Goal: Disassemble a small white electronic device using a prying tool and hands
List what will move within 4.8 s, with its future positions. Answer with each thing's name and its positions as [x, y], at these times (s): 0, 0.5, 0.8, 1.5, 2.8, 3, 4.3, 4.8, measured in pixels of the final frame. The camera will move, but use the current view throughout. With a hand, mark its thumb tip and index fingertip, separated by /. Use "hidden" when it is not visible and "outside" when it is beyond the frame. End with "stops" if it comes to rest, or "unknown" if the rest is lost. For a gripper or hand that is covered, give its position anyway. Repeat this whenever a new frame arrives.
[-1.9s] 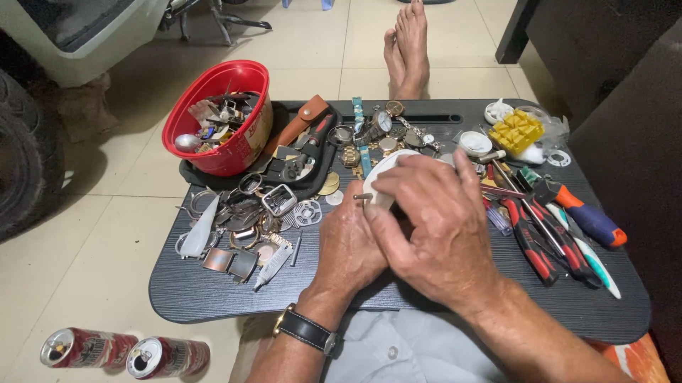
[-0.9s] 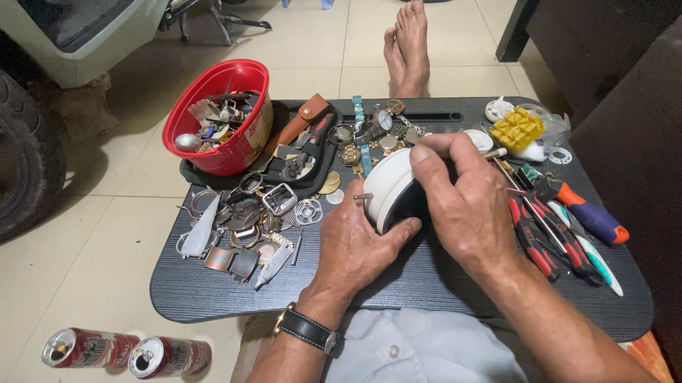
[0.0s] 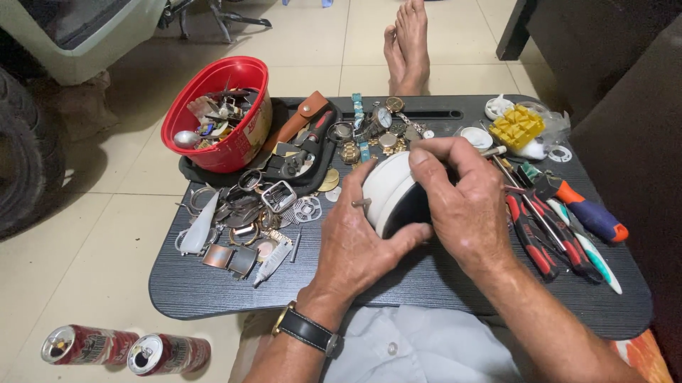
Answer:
round white device with black face: [402, 194] [408, 193] [413, 185] [403, 191] stops
thin flat gray prying tool: hidden [459, 159] [469, 171] [459, 149] [437, 153] [438, 155] [450, 168] [428, 170]
left hand: [429, 231]/[374, 161] [413, 218]/[374, 183] [415, 222]/[370, 174] [413, 225]/[369, 169] [406, 224]/[374, 187] [407, 225]/[373, 187] [407, 224]/[373, 187] [411, 226]/[378, 191]
right hand: [418, 157]/[416, 146] [479, 141]/[491, 132] [476, 157]/[483, 147] [480, 133]/[494, 124] [453, 190]/[440, 164] [458, 189]/[444, 160] [461, 184]/[455, 163] [427, 186]/[429, 171]

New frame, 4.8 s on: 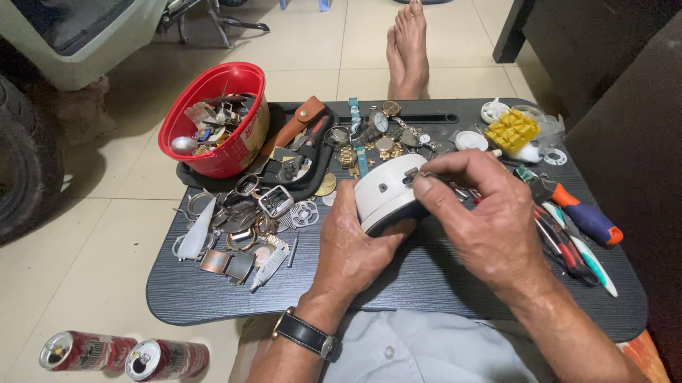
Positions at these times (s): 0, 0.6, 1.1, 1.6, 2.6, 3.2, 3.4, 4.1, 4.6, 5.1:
thin flat gray prying tool: [424, 173] [442, 160] [439, 159] [441, 159] [446, 167] [441, 164] [440, 164] [443, 165] [441, 153] [415, 146]
right hand: [423, 190]/[426, 175] [449, 170]/[438, 166] [452, 150]/[433, 150] [472, 160]/[439, 159] [460, 172]/[436, 170] [448, 179]/[431, 172] [454, 178]/[436, 171] [456, 175]/[435, 172] [431, 161]/[432, 160] [424, 140]/[420, 165]

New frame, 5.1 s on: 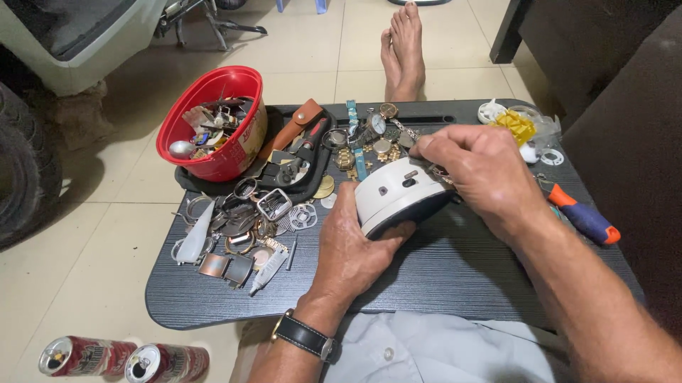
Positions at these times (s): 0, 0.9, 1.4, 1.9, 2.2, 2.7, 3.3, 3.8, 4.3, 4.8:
round white device with black face: [402, 198] [406, 198] [403, 198] [393, 200] [391, 199] [392, 200] [390, 197] [383, 202] [393, 201] [378, 196]
thin flat gray prying tool: [413, 150] [418, 162] [409, 144] [405, 170] [408, 168] [405, 168] [407, 171] [377, 171] [406, 168] [422, 157]
left hand: [418, 227]/[377, 194] [411, 234]/[379, 196] [419, 229]/[377, 195] [413, 231]/[379, 198] [402, 229]/[377, 201] [400, 225]/[376, 204] [402, 231]/[379, 200] [395, 232]/[376, 200] [412, 232]/[379, 202] [406, 228]/[376, 201]
right hand: [422, 144]/[418, 169] [418, 147]/[394, 154] [403, 166]/[412, 147] [399, 188]/[406, 165] [384, 192]/[412, 168] [383, 198]/[409, 173] [375, 183]/[406, 162] [379, 175]/[375, 178] [393, 174]/[405, 161] [374, 198]/[377, 205]

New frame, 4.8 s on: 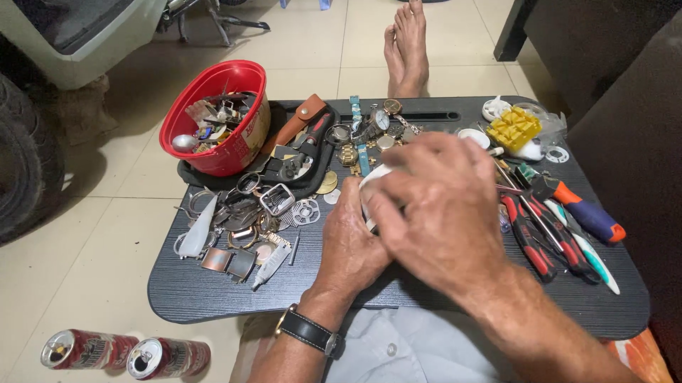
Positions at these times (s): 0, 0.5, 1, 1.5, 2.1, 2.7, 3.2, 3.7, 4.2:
round white device with black face: [379, 191] [403, 192] stops
thin flat gray prying tool: [424, 152] [445, 138] [435, 170] [438, 186] [438, 157] [440, 157] [441, 156] [445, 163] [443, 155]
left hand: [407, 224]/[377, 196] [412, 228]/[378, 193] [411, 228]/[378, 194] [413, 227]/[380, 193] [421, 222]/[380, 189] stops
right hand: [376, 193]/[379, 200] [451, 146]/[451, 134] [439, 183]/[431, 176] [457, 184]/[437, 176] [442, 162]/[430, 159] [466, 167]/[430, 165] [468, 169]/[433, 164] [461, 170]/[438, 167] [444, 160]/[427, 154]

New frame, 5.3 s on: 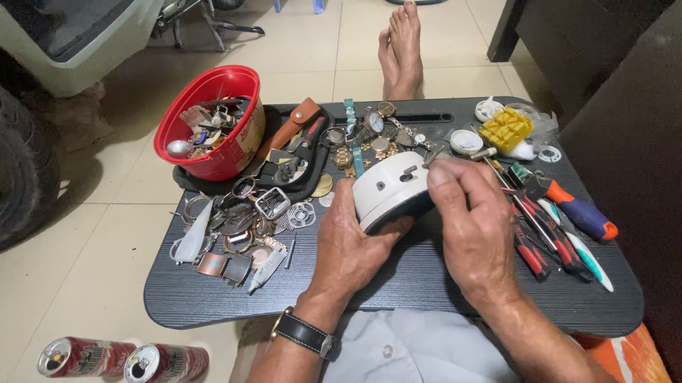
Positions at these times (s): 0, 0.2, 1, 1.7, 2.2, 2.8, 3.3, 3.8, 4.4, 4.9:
thin flat gray prying tool: [434, 156] [437, 156] [441, 157] [440, 157] [440, 160] [437, 158] [442, 155] [440, 151] [448, 159] hidden
left hand: [417, 223]/[373, 190] [417, 222]/[375, 189] [409, 229]/[377, 194] [408, 229]/[377, 195] [407, 229]/[375, 192] [416, 221]/[372, 191] [418, 222]/[376, 191] [419, 222]/[378, 191] [421, 226]/[377, 183] [426, 224]/[372, 171]
right hand: [433, 168]/[428, 164] [438, 164]/[426, 162] [450, 172]/[449, 168] [456, 166]/[437, 163] [474, 150]/[446, 127] [450, 161]/[432, 156] [468, 157]/[462, 144] [452, 153]/[441, 140] [469, 158]/[434, 159] [421, 158]/[430, 138]

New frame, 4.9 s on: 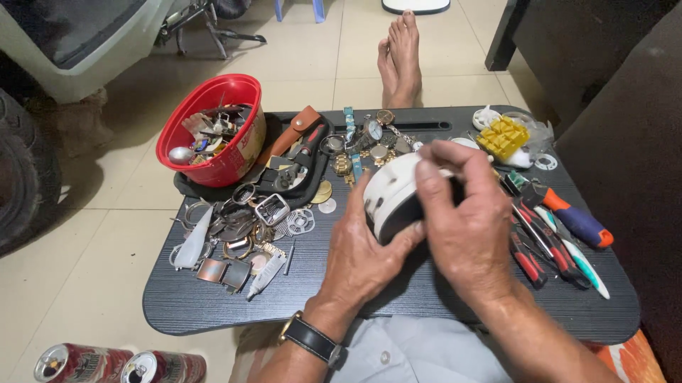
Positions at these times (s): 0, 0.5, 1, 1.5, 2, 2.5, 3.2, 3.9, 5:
round white device with black face: [405, 196] [391, 196] [382, 194] [381, 189] [381, 197] [383, 191] [382, 192] [387, 198] [396, 196]
thin flat gray prying tool: hidden hidden hidden [356, 207] [359, 206] [362, 205] [372, 202] hidden hidden
left hand: [425, 231]/[371, 177] [409, 224]/[369, 191] [395, 222]/[366, 189] [386, 228]/[371, 206] [400, 226]/[374, 192] [389, 225]/[374, 190] [384, 223]/[376, 195] [413, 229]/[373, 196] [411, 230]/[374, 192]
right hand: [420, 166]/[429, 146] [381, 204]/[396, 170] [377, 194]/[387, 170] [335, 224]/[341, 189] [370, 179]/[381, 153] [357, 216]/[352, 195] [363, 216]/[367, 181] [389, 171]/[403, 148] [407, 186]/[418, 163]

